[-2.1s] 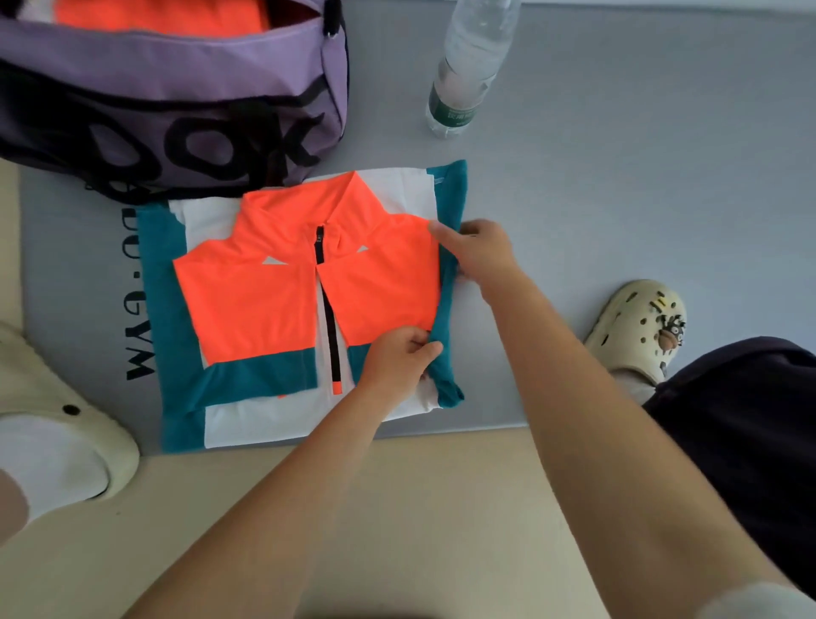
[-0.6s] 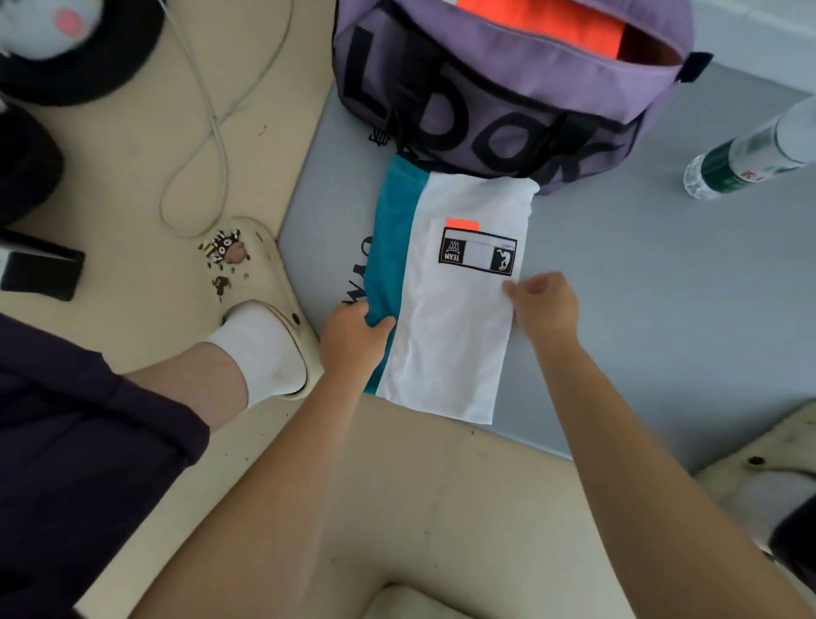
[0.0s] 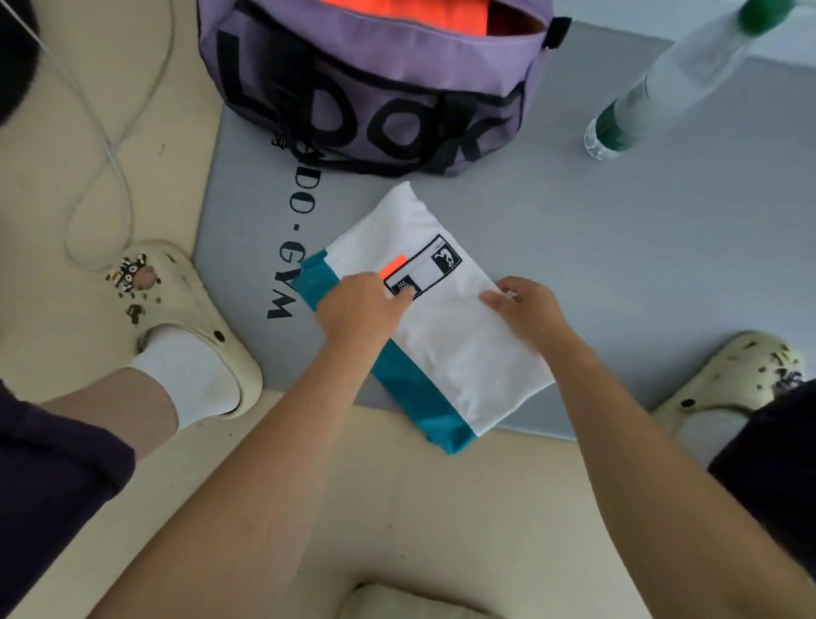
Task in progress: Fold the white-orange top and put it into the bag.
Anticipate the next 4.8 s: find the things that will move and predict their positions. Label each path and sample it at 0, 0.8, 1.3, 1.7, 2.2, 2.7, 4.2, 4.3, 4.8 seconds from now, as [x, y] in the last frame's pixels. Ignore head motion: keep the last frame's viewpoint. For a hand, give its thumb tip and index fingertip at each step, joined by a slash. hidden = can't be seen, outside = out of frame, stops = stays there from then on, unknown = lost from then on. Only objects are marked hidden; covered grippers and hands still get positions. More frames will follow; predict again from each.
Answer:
white, orange and teal top: [427, 319] [490, 298] [490, 298] [480, 295] [474, 296] [469, 294] [468, 297] [471, 296] [458, 300]
left hand: [408, 287]/[376, 307] [408, 219]/[384, 231] [409, 258]/[402, 266] [404, 289]/[389, 304] [411, 293]/[397, 257] [479, 309]/[458, 266] [479, 284]/[445, 235] [481, 286]/[441, 235] [500, 300]/[513, 248]
right hand: [483, 294]/[491, 303] [529, 251]/[548, 229] [456, 291]/[478, 244] [574, 333]/[590, 352] [558, 385]/[562, 392] [560, 336]/[577, 360] [618, 332]/[614, 333] [591, 268]/[599, 260] [509, 355]/[531, 365]

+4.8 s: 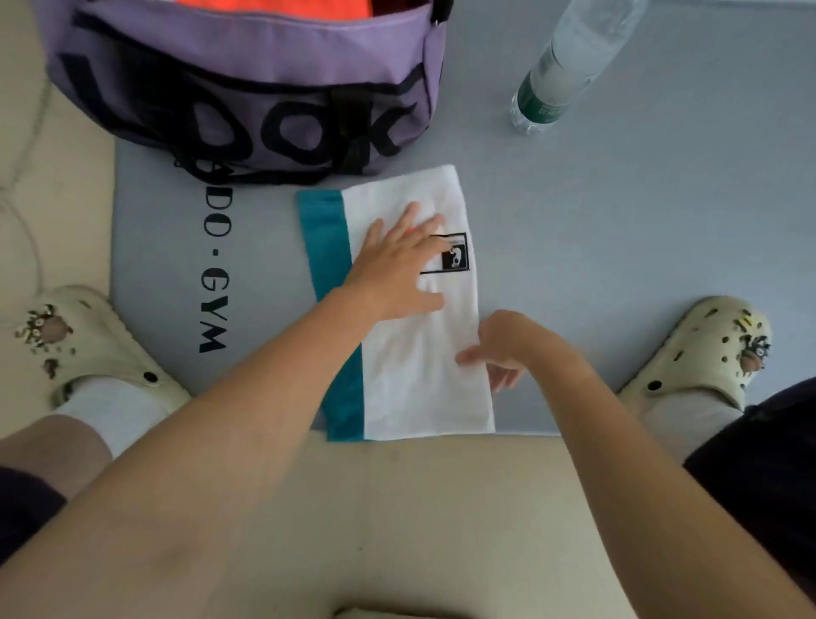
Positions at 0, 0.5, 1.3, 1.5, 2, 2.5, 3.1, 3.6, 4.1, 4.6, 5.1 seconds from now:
white, orange and teal top: [398, 306] [408, 322] [392, 317] [397, 312] [391, 306] [394, 297] [404, 283] stops
left hand: [440, 300]/[449, 242] [339, 341]/[325, 359] [363, 321]/[347, 307] [344, 302]/[347, 294] [342, 324]/[346, 283] [325, 289]/[323, 276] [342, 266]/[328, 259] [341, 324]/[341, 352] [361, 338]/[361, 343] [366, 336]/[372, 351] [419, 311]/[438, 324]
right hand: [458, 357]/[483, 364] [462, 270]/[481, 287] [453, 317]/[463, 320] [464, 316]/[467, 310] [455, 325]/[448, 292] [472, 297]/[470, 271] [465, 251]/[487, 239] [464, 321]/[491, 334] [434, 329]/[433, 342] [467, 322]/[492, 339] [452, 319]/[449, 314]

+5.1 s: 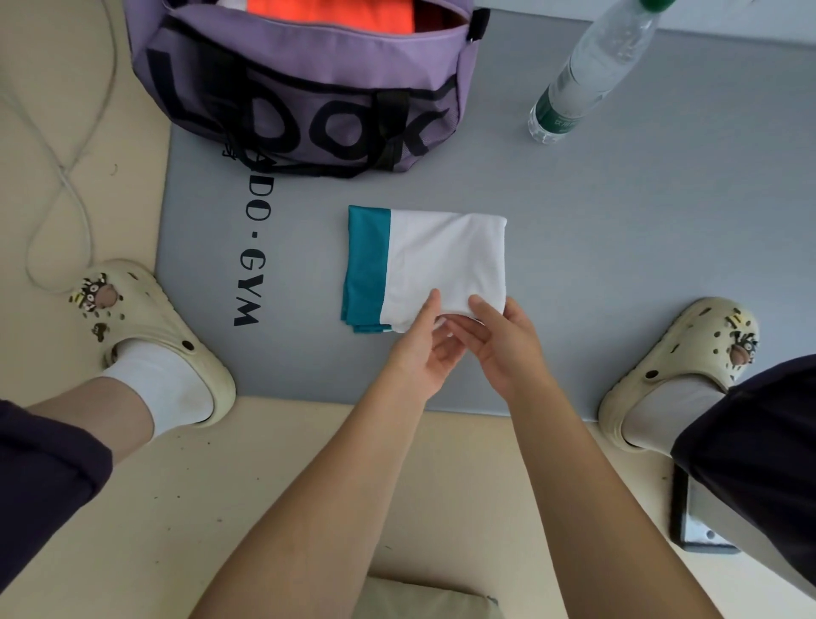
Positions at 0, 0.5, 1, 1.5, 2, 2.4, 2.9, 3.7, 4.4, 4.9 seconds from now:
white, orange and teal top: [426, 269] [427, 273] [424, 275] [423, 282] [420, 279] [423, 280] [423, 287] outside outside outside
purple duffel bag: [301, 79] [301, 79] [301, 79] [301, 79] [301, 79] [301, 79] [301, 79] [301, 79] [308, 64] [298, 36]
left hand: [442, 292]/[456, 307] [375, 313]/[373, 311] [366, 287]/[336, 310] [395, 257]/[381, 231] [432, 288]/[426, 236] [407, 270]/[378, 230] [399, 272]/[387, 284] outside [260, 15]/[228, 56] outside/[176, 25]
right hand: [471, 300]/[468, 298] [473, 307]/[469, 308] [472, 303]/[489, 330] [491, 260]/[503, 280] [484, 240]/[497, 258] [455, 258]/[490, 226] [457, 286]/[461, 292] outside [372, 23]/[420, 71] [346, 42]/[352, 47]

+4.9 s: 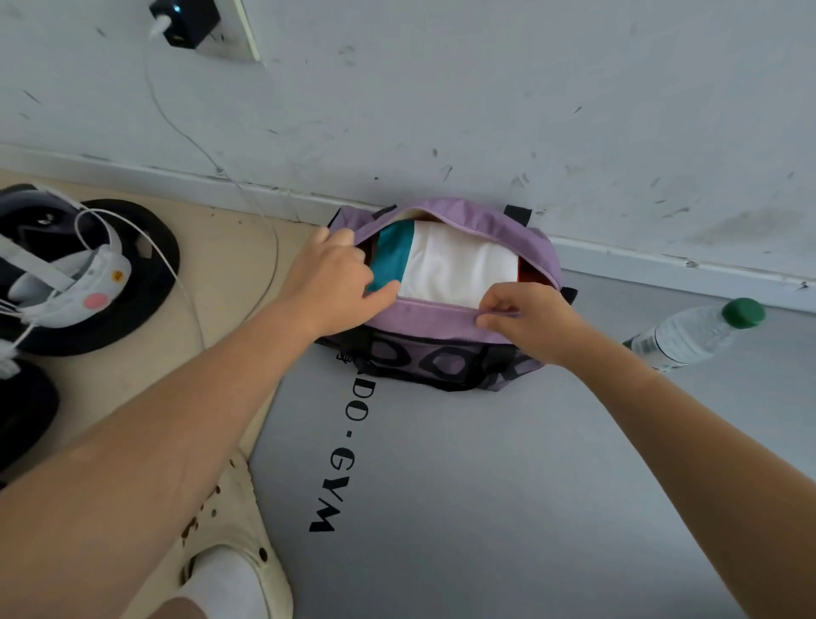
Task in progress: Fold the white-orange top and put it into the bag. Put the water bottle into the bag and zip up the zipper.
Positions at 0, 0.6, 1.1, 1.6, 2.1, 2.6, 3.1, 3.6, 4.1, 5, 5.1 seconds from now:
purple duffel bag: [436, 306] [448, 294] [603, 501] [622, 542] [587, 532] [587, 532] [589, 541] [618, 548] [611, 536] [594, 535] [595, 537]
clear water bottle with green cap: [691, 336] [691, 336] [691, 336] [691, 336] [741, 345] outside outside [751, 562] [807, 561] outside [662, 603]
left hand: [393, 280]/[348, 292] [387, 266]/[364, 229] [519, 427]/[482, 362] [665, 399]/[647, 403] [686, 385]/[646, 330] unknown
right hand: [476, 318]/[481, 322] [539, 315]/[580, 319] [754, 451]/[765, 414] [769, 385]/[789, 359] [734, 336]/[762, 323] unknown

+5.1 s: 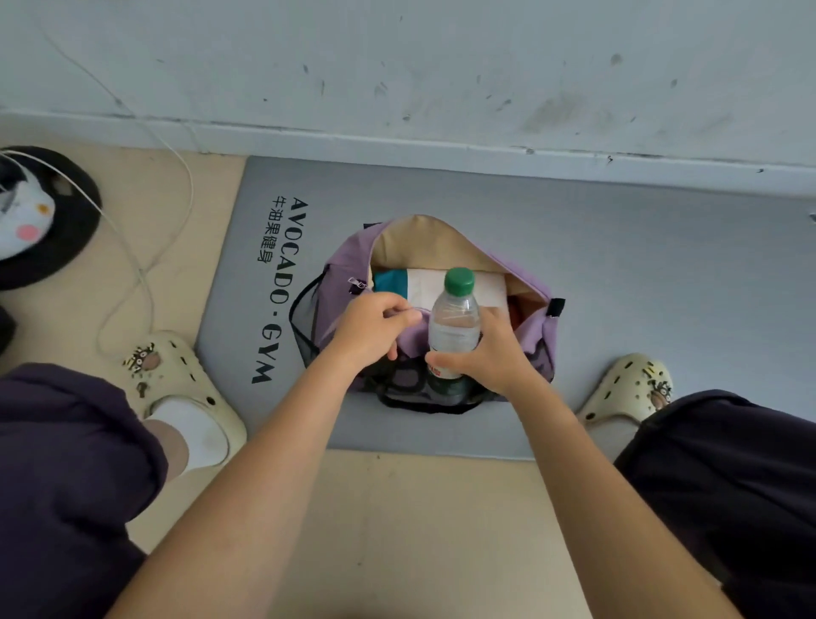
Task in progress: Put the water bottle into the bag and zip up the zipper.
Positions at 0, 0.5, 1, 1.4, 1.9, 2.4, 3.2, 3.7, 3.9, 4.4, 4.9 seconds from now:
purple duffel bag: [427, 316] [424, 324] [424, 329] [421, 323] [410, 325] [413, 331] [410, 329] [426, 331] [426, 332] [426, 331] [431, 245]
clear water bottle with green cap: [454, 332] [452, 370] [453, 383] [441, 374] stops
left hand: [414, 311]/[412, 319] [418, 322]/[420, 328] [379, 293]/[383, 297] [327, 286]/[331, 282] [332, 300]/[322, 298] [314, 309]/[319, 310] [309, 291]/[306, 291] [420, 312]/[403, 316] [423, 309]/[408, 318] [423, 318]/[411, 321] [416, 191]/[402, 206]
right hand: [427, 358]/[446, 318] [443, 343]/[465, 327] [437, 370]/[464, 350] [350, 283]/[358, 303] [336, 269]/[333, 293] [315, 295]/[325, 286] [433, 297]/[444, 303] [460, 300]/[468, 306] [497, 316]/[502, 322] [574, 325]/[578, 333] [595, 206]/[610, 214]

